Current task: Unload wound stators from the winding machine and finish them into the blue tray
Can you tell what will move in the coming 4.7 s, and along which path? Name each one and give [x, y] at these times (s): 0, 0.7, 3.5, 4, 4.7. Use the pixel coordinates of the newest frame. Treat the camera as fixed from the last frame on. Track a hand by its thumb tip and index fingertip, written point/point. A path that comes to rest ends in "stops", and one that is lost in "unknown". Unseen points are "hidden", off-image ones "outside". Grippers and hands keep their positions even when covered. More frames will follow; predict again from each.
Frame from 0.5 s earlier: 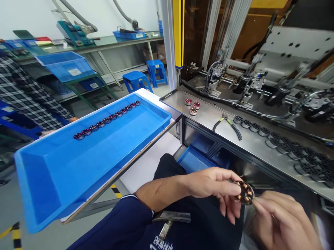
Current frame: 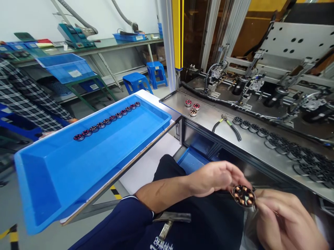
copper-wound stator: [244, 196] [244, 187] [223, 173] [223, 168] [242, 184]
left hand: [230, 184]/[241, 184] [245, 200]/[242, 182] [226, 183]/[221, 160] [228, 185]/[221, 164] [234, 209]/[236, 166]

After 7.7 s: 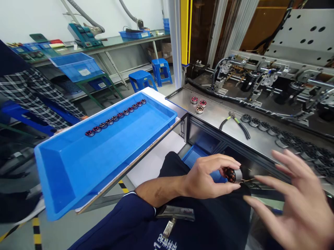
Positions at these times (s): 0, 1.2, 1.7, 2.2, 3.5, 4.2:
copper-wound stator: [234, 175] [196, 153] [213, 161] [215, 162] [213, 166] [215, 171]
green-handled wire cutters: [234, 121] [255, 129] [226, 189] stops
left hand: [242, 191]/[241, 171] [201, 161]/[201, 148] [218, 171]/[218, 155] [220, 173]/[221, 157] [218, 172]/[218, 166] [219, 178]/[220, 171]
right hand: [250, 187]/[252, 180] [253, 133]/[252, 129] [218, 209]/[220, 184] [221, 205]/[222, 183] [224, 203]/[221, 186] [226, 201]/[226, 179]

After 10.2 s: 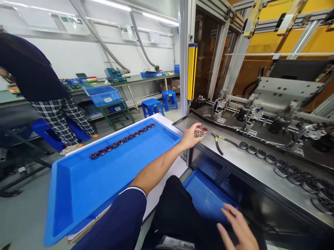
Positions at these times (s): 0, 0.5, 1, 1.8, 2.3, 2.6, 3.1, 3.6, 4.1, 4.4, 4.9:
copper-wound stator: [198, 133] [222, 191] [229, 200] [230, 200] [233, 204] [234, 206] [228, 199] [228, 205] [229, 207] [227, 203] [231, 209]
left hand: [202, 140]/[202, 126] [224, 200]/[222, 178] [232, 212]/[229, 184] [233, 219]/[231, 182] [231, 220]/[231, 188] [233, 218]/[235, 187] [237, 225]/[233, 195] [236, 222]/[233, 199] [237, 223]/[234, 200] [235, 221]/[231, 197] [239, 228]/[238, 204]
right hand: [221, 224]/[221, 212] [230, 199]/[229, 213] [235, 231]/[225, 231] [237, 208]/[240, 226] [250, 230]/[249, 225] [245, 213]/[246, 221] [236, 212]/[237, 219] [240, 206]/[236, 211] [240, 204]/[240, 210] [235, 217]/[238, 208] [244, 221]/[246, 225]

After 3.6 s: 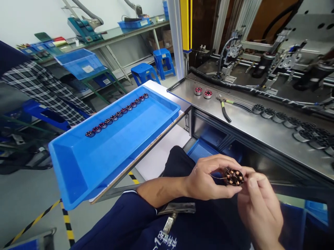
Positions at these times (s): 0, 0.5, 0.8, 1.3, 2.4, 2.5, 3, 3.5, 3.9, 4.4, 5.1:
copper-wound stator: [234, 177] [236, 179] [233, 174] [238, 181] [236, 181] [236, 180] [244, 192] [247, 187] [247, 184] [246, 178] [253, 184]
left hand: [244, 195]/[242, 172] [244, 195]/[244, 173] [243, 194]/[240, 170] [247, 201]/[248, 177] [241, 199]/[246, 176] [242, 197]/[246, 175] [254, 228]/[257, 190] [258, 222]/[255, 181] [263, 210]/[252, 178] [245, 180]/[248, 171] [234, 182]/[242, 162]
right hand: [248, 177]/[243, 181] [249, 175]/[248, 180] [241, 187]/[246, 178] [252, 191]/[254, 194] [247, 192]/[251, 197] [244, 195]/[248, 200] [249, 201]/[253, 194] [256, 199]/[256, 209] [261, 191]/[258, 195] [257, 182]/[257, 186] [268, 192]/[264, 195]

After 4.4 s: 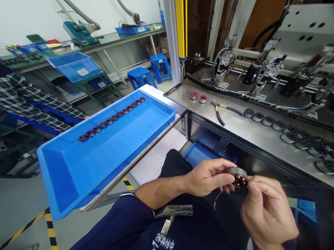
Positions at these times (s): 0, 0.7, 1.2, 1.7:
copper-wound stator: [239, 178] [245, 183] [248, 177] [248, 188]
left hand: [237, 180]/[240, 172] [227, 181]/[234, 163] [240, 194]/[248, 175] [241, 187]/[245, 183]
right hand: [248, 182]/[248, 185] [258, 191]/[254, 193] [263, 185]/[259, 187] [258, 193]/[254, 202]

